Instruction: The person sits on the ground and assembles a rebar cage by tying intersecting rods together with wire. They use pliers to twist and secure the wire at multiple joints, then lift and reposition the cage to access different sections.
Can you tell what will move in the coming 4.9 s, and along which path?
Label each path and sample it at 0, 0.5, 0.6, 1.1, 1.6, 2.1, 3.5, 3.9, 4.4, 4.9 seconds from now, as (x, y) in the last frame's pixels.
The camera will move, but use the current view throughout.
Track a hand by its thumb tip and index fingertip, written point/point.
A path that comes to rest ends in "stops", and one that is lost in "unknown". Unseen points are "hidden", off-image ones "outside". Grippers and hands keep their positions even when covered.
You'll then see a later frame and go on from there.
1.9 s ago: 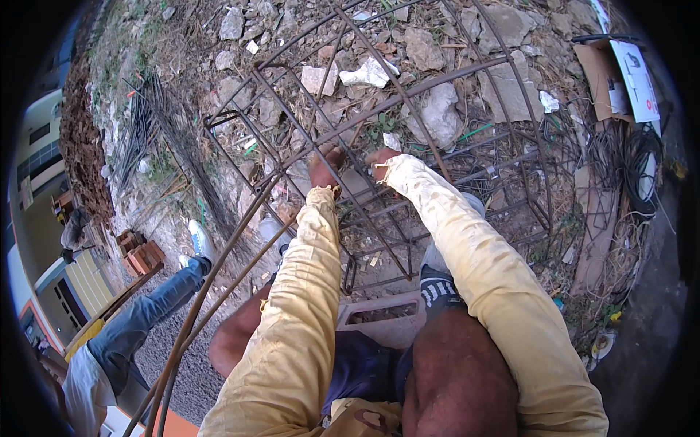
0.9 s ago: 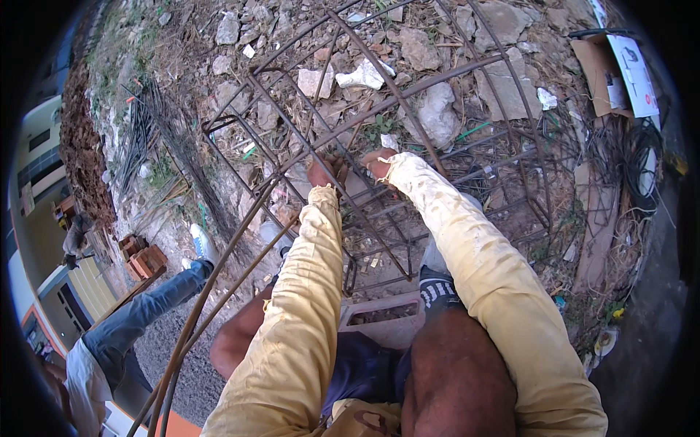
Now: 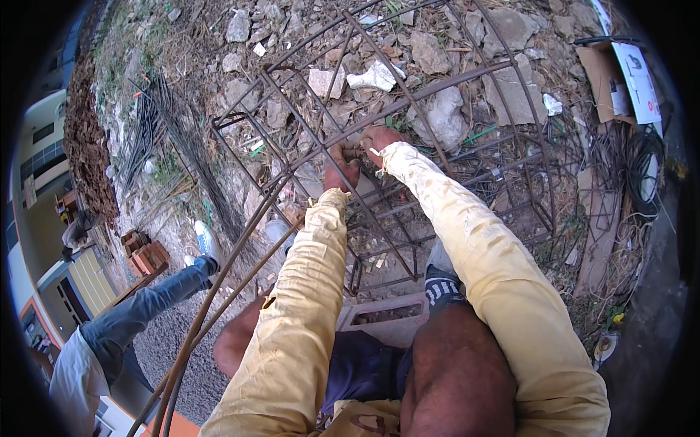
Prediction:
metal pliers: hidden hidden hidden hidden (490, 164) (647, 164) hidden hidden (393, 173) (382, 166)
left hand: (356, 160)/(350, 147) (354, 158)/(345, 152) (352, 159)/(342, 151) (337, 162)/(335, 156) (357, 231)/(358, 220) (237, 372)/(233, 351) (275, 255)/(274, 248) stops
right hand: (365, 143)/(367, 141) (374, 143)/(379, 140) (374, 150)/(379, 150) (370, 185)/(378, 183) (479, 171)/(484, 164) (640, 179)/(621, 154) (393, 139)/(387, 122) (391, 153)/(395, 144) (382, 178)/(403, 178) (380, 166)/(408, 168)

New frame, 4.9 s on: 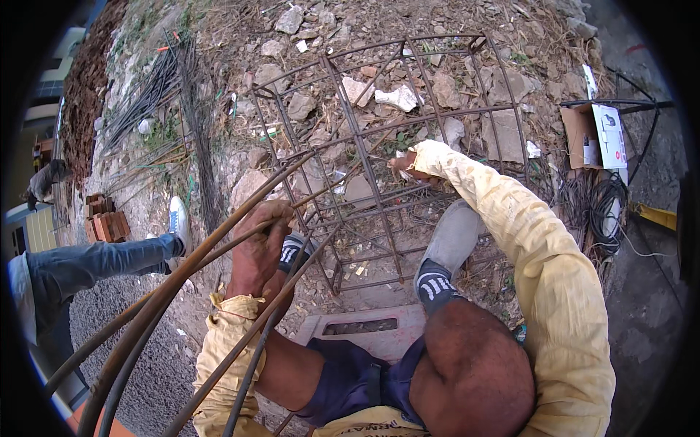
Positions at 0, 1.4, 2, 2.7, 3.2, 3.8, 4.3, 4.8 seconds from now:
right hand: (393, 168)/(416, 176) (406, 179)/(410, 172) (405, 182)/(415, 158) (396, 177)/(398, 177) (400, 177)/(411, 170) (396, 167)/(406, 183) (404, 192)/(417, 191) (395, 172)/(408, 185)

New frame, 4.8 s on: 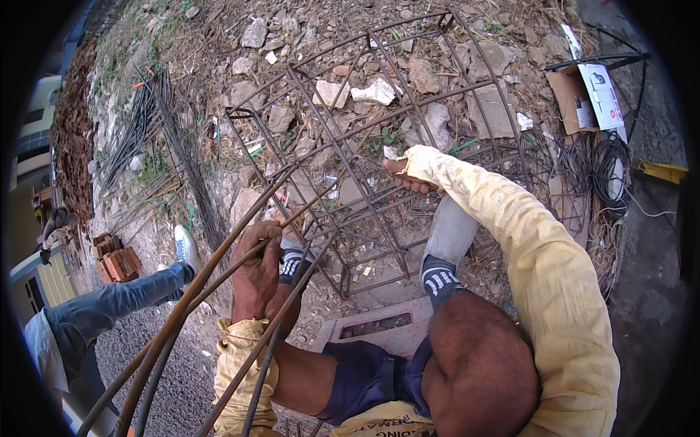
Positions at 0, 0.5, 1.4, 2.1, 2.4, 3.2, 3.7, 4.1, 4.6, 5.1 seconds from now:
metal pliers: (392, 172) (383, 184) (390, 182) (380, 180) (376, 179) (391, 176) (403, 174) (431, 251) (455, 234) (458, 215)
left hand: (277, 238)/(279, 233) (277, 239)/(279, 232) (276, 241)/(279, 234) (277, 240)/(279, 233) (275, 243)/(277, 236) (275, 239)/(278, 232) (279, 278)/(272, 270) (407, 270)/(405, 256) (426, 236)/(433, 237) (394, 246)/(400, 241)
right hand: (383, 169)/(399, 179) (379, 181)/(398, 184) (387, 159)/(393, 189) (393, 191)/(400, 175) (385, 181)/(401, 172) (385, 179)/(386, 182) (404, 189)/(412, 191) (459, 266)/(459, 252) (472, 239)/(476, 226) (463, 222)/(470, 212)

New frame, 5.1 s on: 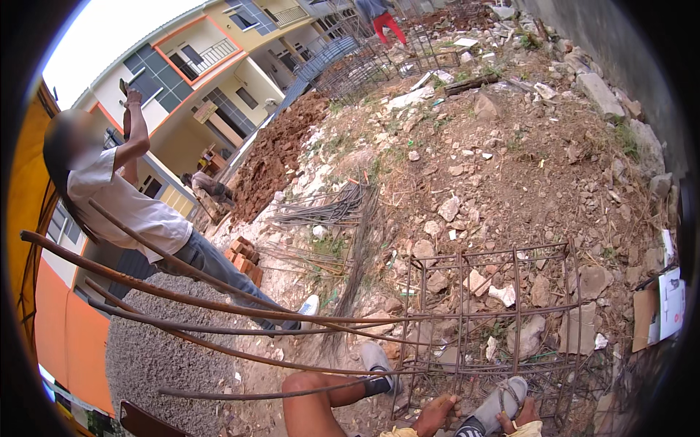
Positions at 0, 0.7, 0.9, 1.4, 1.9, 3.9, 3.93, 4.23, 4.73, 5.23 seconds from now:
metal pliers: (509, 400) (497, 387) (490, 383) (495, 391) (506, 399) hidden hidden hidden hidden hidden
short piece of tie wire: hidden (487, 381) (480, 373) (479, 373) (464, 369) (434, 344) (434, 344) (434, 347) (433, 354) (430, 352)
left hand: (453, 399)/(459, 401) (480, 373)/(486, 366) (470, 361)/(478, 356) (469, 361)/(472, 362) (453, 365)/(465, 368) (419, 351)/(426, 335) (419, 350)/(426, 335) (421, 347)/(427, 342) (425, 356)/(423, 357) (427, 355)/(426, 357)
right hand: (509, 406)/(518, 401) (501, 391)/(505, 380) (489, 386)/(486, 379) (492, 393)/(488, 385) (476, 403)/(472, 397) (459, 348)/(462, 348) (458, 349)/(461, 348) (448, 346)/(450, 342) (437, 346)/(437, 343) (437, 349)/(433, 341)

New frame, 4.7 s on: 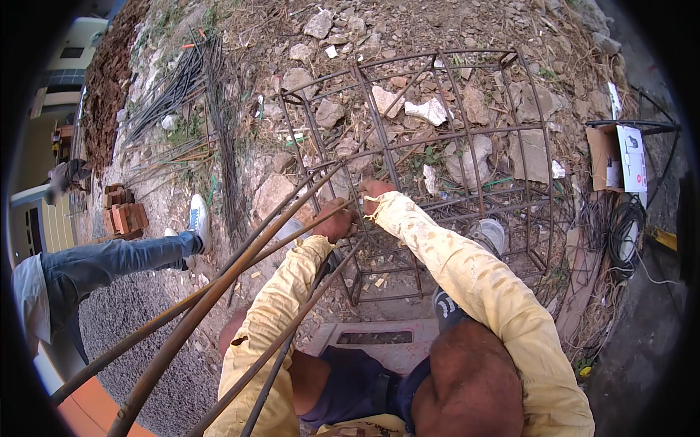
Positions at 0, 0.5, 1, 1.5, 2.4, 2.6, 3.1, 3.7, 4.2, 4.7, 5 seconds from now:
short piece of tie wire: (360, 208) (355, 206) (357, 207) (359, 206) (352, 194) (351, 190) (356, 191) (352, 200) stops
left hand: (352, 214)/(349, 215) (353, 211)/(352, 213) (357, 207)/(361, 206) (353, 212)/(355, 206) (342, 199)/(344, 195) (346, 196)/(349, 189) (350, 195)/(345, 193) (341, 194)/(339, 195) stops
right hand: (361, 197)/(359, 192) (363, 201)/(352, 189) (365, 206)/(357, 188) (366, 202)/(358, 190) (361, 202)/(356, 184) (353, 192)/(354, 179) (365, 195)/(363, 187) (370, 210)/(365, 200) (361, 192)/(362, 185) (356, 206)/(356, 189) (354, 210)/(358, 185)

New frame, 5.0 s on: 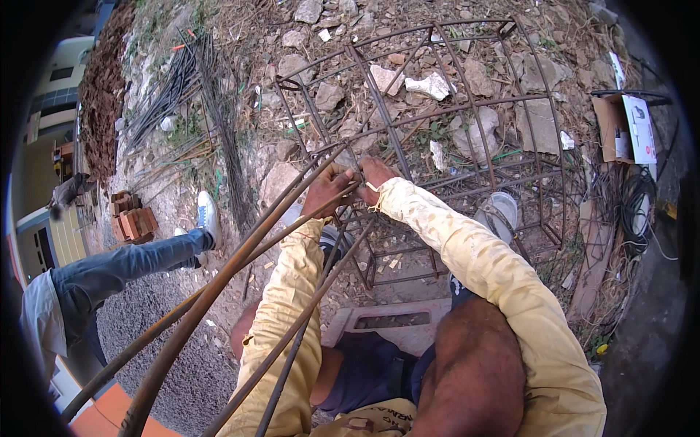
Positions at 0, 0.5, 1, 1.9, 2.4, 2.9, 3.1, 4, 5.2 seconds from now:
metal pliers: (498, 220) (498, 220) (498, 220) (498, 220) (498, 220) (498, 220) (498, 220) (494, 219) (398, 181)
left hand: (351, 172)/(351, 174) (341, 179)/(339, 184) (358, 203)/(357, 201) (362, 187)/(361, 182) (361, 187)/(359, 182) (362, 187)/(359, 181) (362, 188)/(358, 179) (276, 244)/(278, 204) (316, 198)/(328, 205)
right hand: (365, 190)/(367, 165) (367, 187)/(369, 173) (371, 187)/(365, 175) (368, 176)/(374, 170) (382, 203)/(380, 189) (371, 183)/(368, 166) (374, 187)/(378, 176) (497, 249)/(502, 232) (419, 186)/(412, 173)

